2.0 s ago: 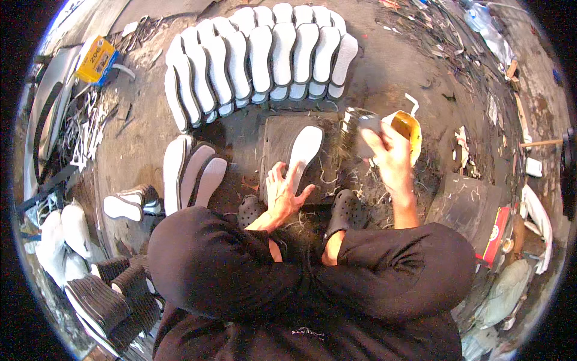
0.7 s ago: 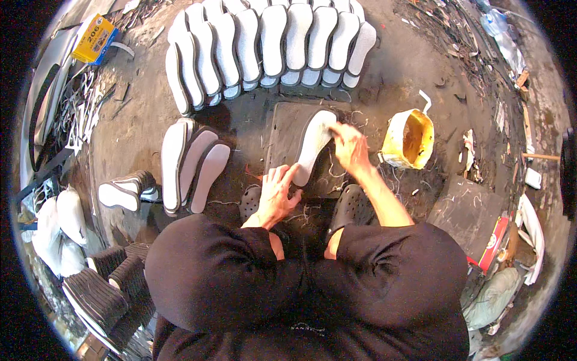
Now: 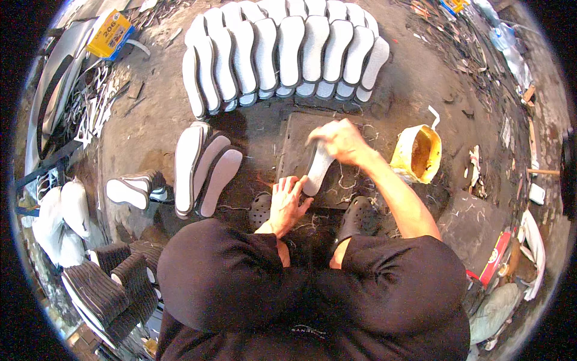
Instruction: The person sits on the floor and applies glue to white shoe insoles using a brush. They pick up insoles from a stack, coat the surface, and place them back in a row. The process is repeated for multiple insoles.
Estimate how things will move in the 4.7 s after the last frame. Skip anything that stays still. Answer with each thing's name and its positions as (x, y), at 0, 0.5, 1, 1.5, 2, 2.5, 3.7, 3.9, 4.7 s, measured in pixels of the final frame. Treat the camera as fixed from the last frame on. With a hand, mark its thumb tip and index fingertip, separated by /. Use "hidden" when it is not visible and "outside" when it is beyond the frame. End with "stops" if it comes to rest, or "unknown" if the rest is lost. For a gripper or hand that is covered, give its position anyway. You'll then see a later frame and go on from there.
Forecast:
flat dark glue brush: (316, 137) (298, 198) (420, 175) (427, 174) (432, 179) (436, 155) (334, 155) (344, 131) (344, 128)
white insole with black rim: (320, 161) (323, 157) (326, 157) (372, 10) (375, 22) stops
white insole with black rim: (186, 168) (186, 168) (186, 168) (185, 167) (185, 167) (185, 166) (321, 162) (315, 163) (322, 156)
left hand: (310, 201)/(306, 176) (272, 184)/(266, 170) (319, 197)/(299, 162) (376, 33)/(352, 2) (381, 48)/(374, 23) (222, 189)/(202, 163) (318, 201)/(313, 168) (302, 209)/(302, 180) (313, 202)/(313, 172)
right hand: (326, 142)/(313, 140) (311, 199)/(300, 192) (418, 182)/(420, 171) (429, 177)/(431, 168) (435, 180)/(438, 176) (444, 154)/(444, 153) (336, 150)/(341, 149) (340, 134)/(341, 125) (349, 132)/(344, 123)

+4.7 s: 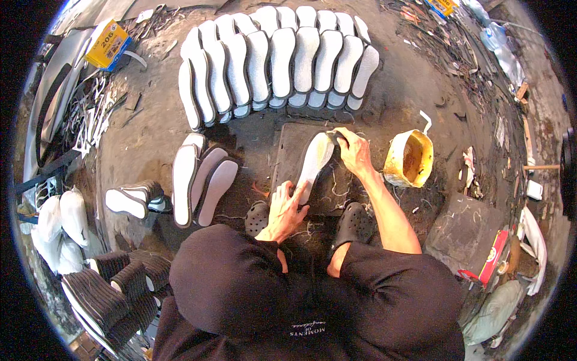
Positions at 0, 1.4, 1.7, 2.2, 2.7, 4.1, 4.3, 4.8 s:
flat dark glue brush: (334, 136) (290, 186) (342, 161) (389, 170) (306, 150) (405, 192) (410, 191) (421, 199)
white insole with black rim: (314, 164) (313, 166) (313, 166) (315, 167) (308, 171) (314, 146) (322, 47) (349, 9)
left hand: (306, 210)/(306, 181) (279, 204)/(272, 192) (280, 204)/(267, 191) (306, 208)/(293, 181) (305, 209)/(290, 184) (298, 183)/(281, 151) (303, 74)/(267, 43) (353, 23)/(327, 8)
right hand: (340, 140)/(335, 132) (299, 190)/(291, 184) (345, 160)/(343, 154) (390, 170)/(391, 158) (314, 155)/(305, 150) (403, 195)/(408, 185) (412, 191)/(416, 185) (424, 198)/(427, 195)

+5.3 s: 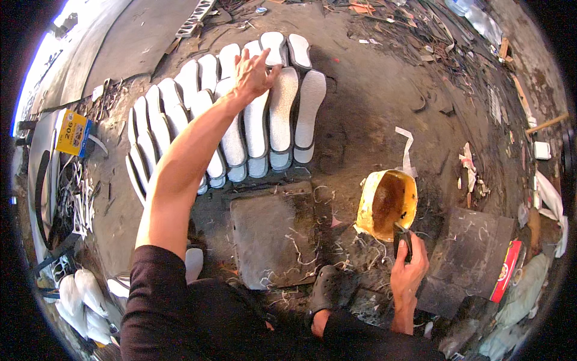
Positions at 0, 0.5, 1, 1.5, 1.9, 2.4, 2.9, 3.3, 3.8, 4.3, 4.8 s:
flat dark glue brush: (402, 242) (394, 234) (400, 232) (398, 182) (414, 217) (326, 226) (281, 196) (294, 216) (274, 253) (257, 230) (269, 279)
white insole with black rim: (194, 264) (194, 264) (194, 264) (194, 264) (197, 261) (242, 237) (274, 238) (276, 240) (278, 233) stops
left hand: (277, 67)/(269, 47) (275, 79)/(252, 62) (288, 72)/(266, 61) (197, 244)/(177, 230) (203, 280)/(184, 263) (253, 263)/(238, 246) (275, 283)/(265, 258) (274, 282)/(268, 258) (265, 278)/(263, 255) (276, 273)/(263, 255) (244, 269)/(236, 260)
right hand: (405, 242)/(410, 232) (396, 234)/(401, 222) (403, 232)/(409, 223) (396, 181)/(400, 171) (415, 215)/(418, 207) (326, 228)/(325, 208) (286, 200)/(281, 191) (303, 227)/(290, 218) (293, 260)/(279, 252) (270, 229)/(258, 227) (280, 284)/(266, 280)

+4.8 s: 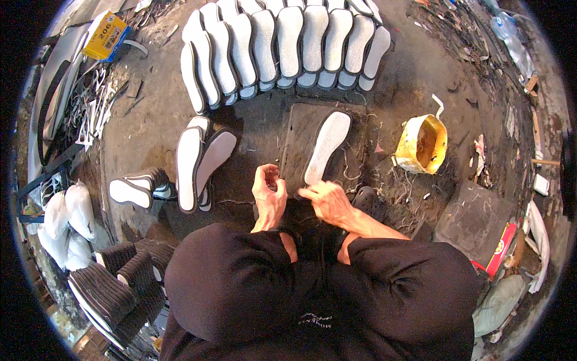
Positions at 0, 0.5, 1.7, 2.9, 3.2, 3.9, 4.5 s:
flat dark glue brush: (304, 192) (421, 168) (425, 134) (305, 137) (335, 149) (344, 139) (339, 110)
white insole with black rim: (327, 147) (319, 152) outside stops
white insole with black rim: (188, 169) (188, 169) (182, 155) (314, 157) (319, 152) (325, 144) (324, 144)
left hand: (279, 179)/(275, 167) (309, 194)/(292, 162) (197, 171)/(170, 156) (309, 197)/(306, 166) (312, 197)/(310, 166) (312, 191)/(308, 165) (314, 190)/(306, 165)
right hand: (314, 199)/(301, 193) (421, 177)/(423, 166) (428, 135)/(431, 129) (318, 136)/(305, 136) (345, 156)/(333, 146) (349, 146)/(346, 137) (346, 117)/(336, 109)

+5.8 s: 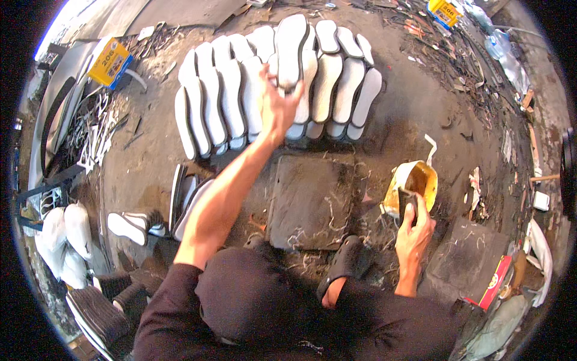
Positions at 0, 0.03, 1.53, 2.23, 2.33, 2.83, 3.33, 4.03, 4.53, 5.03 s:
flat dark glue brush: (407, 206) (406, 201) (426, 192) (315, 184) (326, 162) (324, 170) (310, 197) (284, 175) (288, 234) (410, 214)
white insole with black rim: (290, 50) (291, 36) (297, 30) stops
white insole with black rim: (178, 194) (178, 194) (183, 190) (300, 196) stops
left hand: (298, 90)/(261, 69) (303, 66)/(265, 48) (194, 208)/(175, 185) (298, 242)/(292, 215) (294, 244)/(290, 218) (296, 242)/(292, 217) (283, 241)/(284, 217) (291, 238)/(283, 217) (262, 227)/(255, 213) (300, 238)/(274, 207)
right hand: (409, 202)/(413, 191) (410, 202)/(414, 192) (439, 192)/(441, 181) (317, 180)/(321, 173) (323, 164)/(325, 156) (333, 179)/(321, 170) (320, 205)/(308, 198) (294, 177)/(283, 177) (300, 238)/(289, 229) (406, 218)/(410, 206)

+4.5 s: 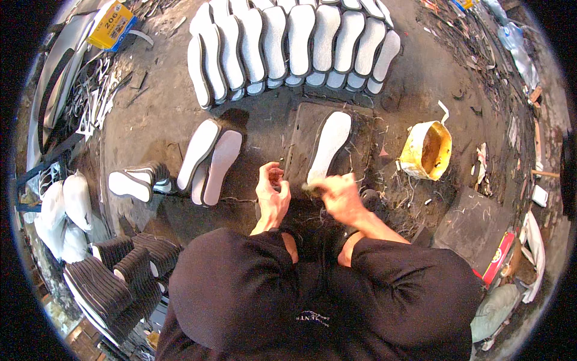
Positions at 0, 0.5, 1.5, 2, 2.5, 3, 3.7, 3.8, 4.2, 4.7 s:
flat dark glue brush: (311, 188) (430, 178) (435, 177) (430, 146) (428, 161) (333, 138) (343, 119) (340, 138) (342, 126) (345, 112)
white insole with black rim: (328, 148) (327, 151) outside stops
white insole with black rim: (198, 153) (198, 153) (198, 150) (198, 149) (227, 143) (323, 149) (326, 152) (325, 152) (327, 146) (327, 145)
left hand: (283, 180)/(277, 164) (322, 192)/(298, 158) (311, 9)/outside (203, 159)/(179, 149) (212, 139)/(206, 132) (316, 168)/(315, 153) (317, 201)/(320, 169) (317, 200)/(320, 168) (309, 195)/(314, 166) (314, 191)/(312, 164)
right hand: (323, 193)/(312, 182) (426, 182)/(430, 171) (437, 174)/(440, 170) (431, 144)/(434, 141) (436, 163)/(441, 153) (335, 134)/(341, 134) (355, 125)/(342, 116) (353, 148)/(340, 138) (352, 134)/(342, 126) (348, 115)/(347, 107)

